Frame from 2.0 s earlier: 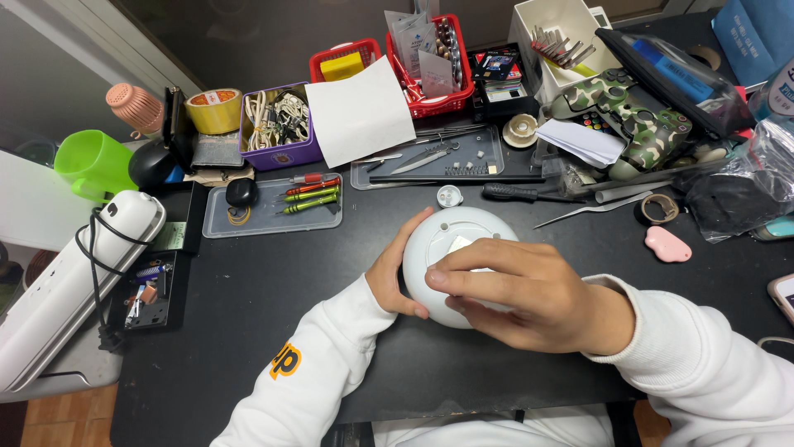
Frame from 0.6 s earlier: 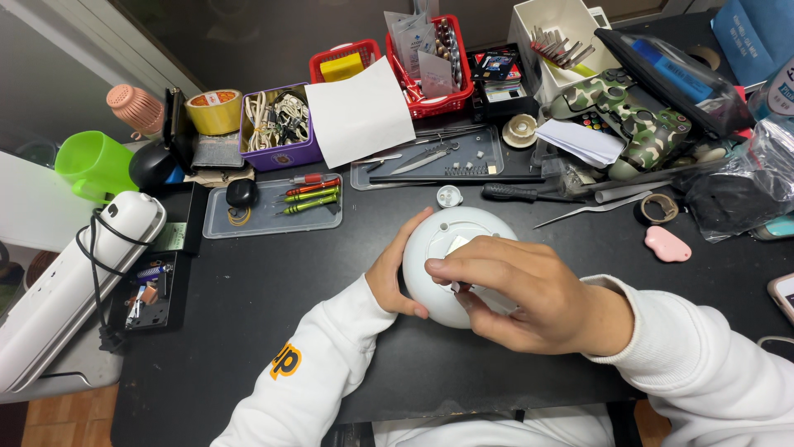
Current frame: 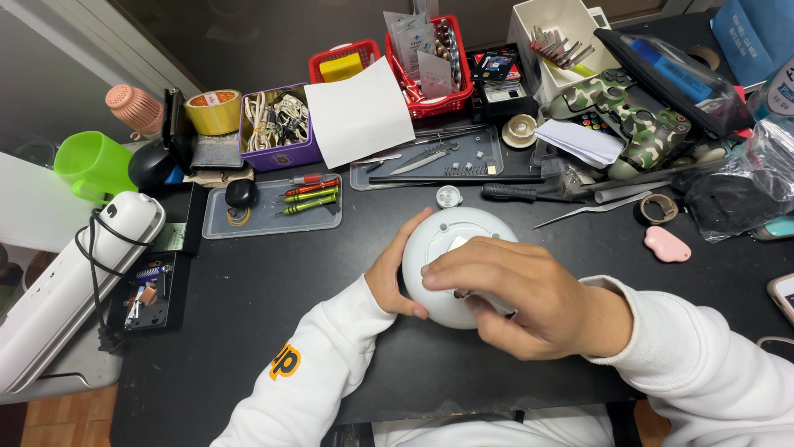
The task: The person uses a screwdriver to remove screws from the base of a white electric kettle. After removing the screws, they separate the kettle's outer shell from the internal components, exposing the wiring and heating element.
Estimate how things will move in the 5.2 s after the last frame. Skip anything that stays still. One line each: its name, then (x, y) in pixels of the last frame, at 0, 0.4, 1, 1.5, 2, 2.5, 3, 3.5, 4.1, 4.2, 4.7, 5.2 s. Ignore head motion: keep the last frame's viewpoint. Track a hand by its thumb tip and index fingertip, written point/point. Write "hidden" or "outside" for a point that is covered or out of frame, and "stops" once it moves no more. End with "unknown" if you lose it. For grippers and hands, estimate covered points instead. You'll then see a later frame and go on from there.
right hand: (472, 293)/(437, 285) (444, 314)/(424, 310) (445, 311)/(425, 296) (453, 305)/(430, 293) (463, 302)/(430, 295) (473, 296)/(435, 282) (444, 315)/(432, 295) (451, 296)/(431, 273) stops

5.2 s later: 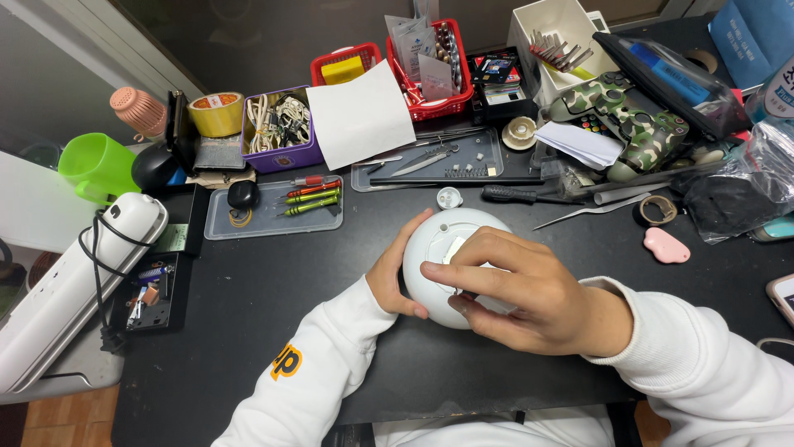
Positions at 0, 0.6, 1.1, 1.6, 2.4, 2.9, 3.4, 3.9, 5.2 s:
red-handled screwdriver: (459, 291) hidden hidden (458, 287) (460, 285) (458, 279) (461, 271) (459, 278) (470, 267)
right hand: (453, 296)/(432, 270) (450, 300)/(431, 277) (452, 300)/(434, 277) (452, 295)/(438, 270) (450, 303)/(442, 264) (465, 283)/(437, 263) (466, 279)/(446, 250) (454, 286)/(437, 261) (479, 278)/(443, 253)

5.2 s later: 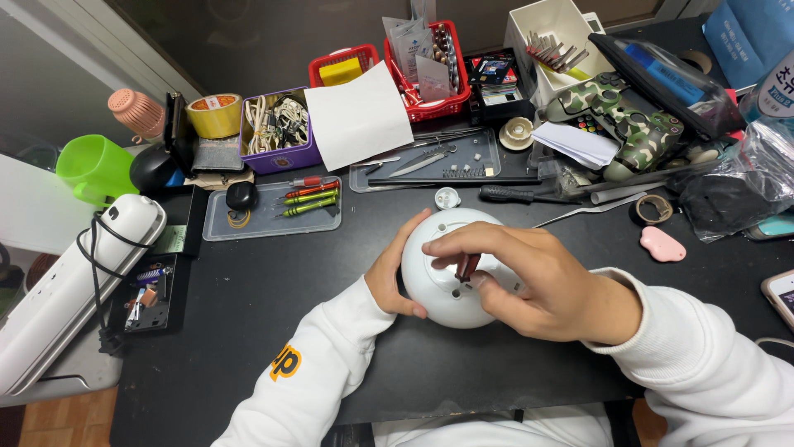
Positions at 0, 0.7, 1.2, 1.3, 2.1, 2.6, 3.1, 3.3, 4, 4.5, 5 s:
red-handled screwdriver: (468, 266) (552, 182) (519, 230) (519, 232) hidden hidden hidden hidden hidden hidden hidden
left hand: (423, 317)/(425, 211) (429, 323)/(429, 210) (427, 322)/(428, 208) (427, 322)/(428, 208) (429, 323)/(429, 208) (431, 324)/(430, 207) (437, 340)/(430, 207) (441, 336)/(430, 209) (439, 335)/(431, 213) (441, 335)/(432, 213) (425, 320)/(414, 203)
right hand: (476, 277)/(440, 253) (537, 182)/(563, 186) (507, 231)/(505, 223) (502, 233)/(500, 224) (498, 239)/(487, 211) (498, 241)/(488, 210) (498, 244)/(488, 210) (497, 245)/(488, 210) (488, 261)/(489, 212) (493, 254)/(491, 211) (512, 291)/(495, 203)

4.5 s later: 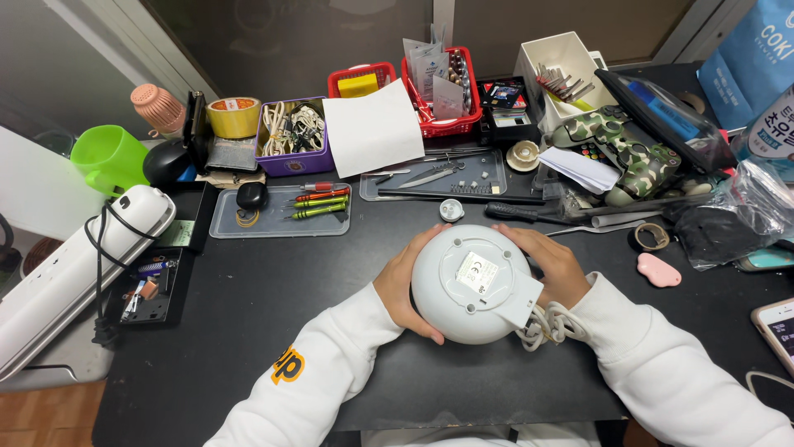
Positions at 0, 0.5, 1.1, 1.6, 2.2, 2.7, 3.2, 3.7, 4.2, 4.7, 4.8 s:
white kettle outer shell with power cord: (473, 283) (466, 272) (467, 271) (472, 269) (474, 266) (478, 258) (492, 257) (522, 237) (544, 227) stops
kettle body with heating element and wiring: hidden hidden hidden hidden (453, 322) (453, 313) (446, 297) (459, 283) stops
left hand: (446, 344)/(442, 225) (431, 328)/(425, 214) (428, 329)/(439, 236) (426, 325)/(438, 238) (426, 322)/(439, 238) (432, 318)/(439, 239) (435, 317)/(441, 235) (432, 315)/(440, 230) (437, 289)/(443, 231) (434, 284)/(443, 231) (434, 284)/(443, 231)
right hand: (499, 269)/(500, 226) (518, 305)/(504, 219) (503, 320)/(507, 219) (504, 325)/(528, 232) (511, 327)/(516, 244) (535, 299)/(530, 230) (568, 279)/(549, 197) (599, 247)/(567, 181) (618, 223)/(576, 176) (626, 235)/(581, 189) (627, 235)/(582, 190)

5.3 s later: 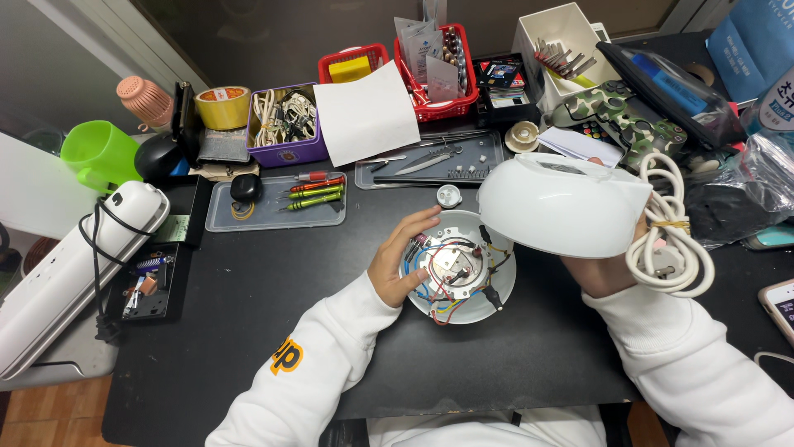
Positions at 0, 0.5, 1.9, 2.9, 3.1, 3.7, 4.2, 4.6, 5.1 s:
white kettle outer shell with power cord: (561, 206) (558, 212) (554, 213) (553, 213) (552, 213) (550, 215) (547, 215) (544, 216) (540, 217)
right hand: (641, 214)/(593, 171) (641, 213)/(592, 173) (635, 199)/(586, 168) (632, 190)/(582, 164) (630, 190)/(580, 164) (630, 186)/(579, 161) (626, 183)/(575, 160) (624, 183)/(572, 162) (616, 184)/(567, 164)

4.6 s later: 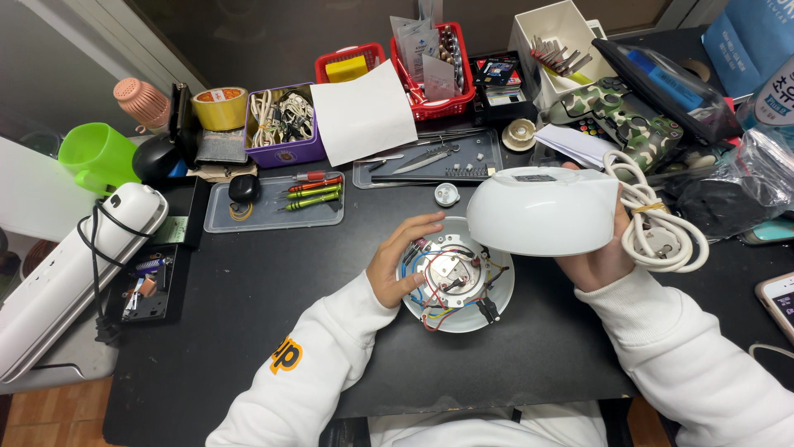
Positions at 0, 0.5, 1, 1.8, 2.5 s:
white kettle outer shell with power cord: (541, 212) (537, 214) (533, 215) (528, 216) (521, 200)
left hand: (424, 278)/(440, 225) (423, 280)/(442, 229) (423, 283)/(444, 232) (422, 288)/(448, 239) (421, 290)/(448, 242)
right hand: (620, 179)/(569, 158) (613, 180)/(564, 161) (607, 182)/(559, 164) (598, 180)/(549, 169) (590, 174)/(534, 177)

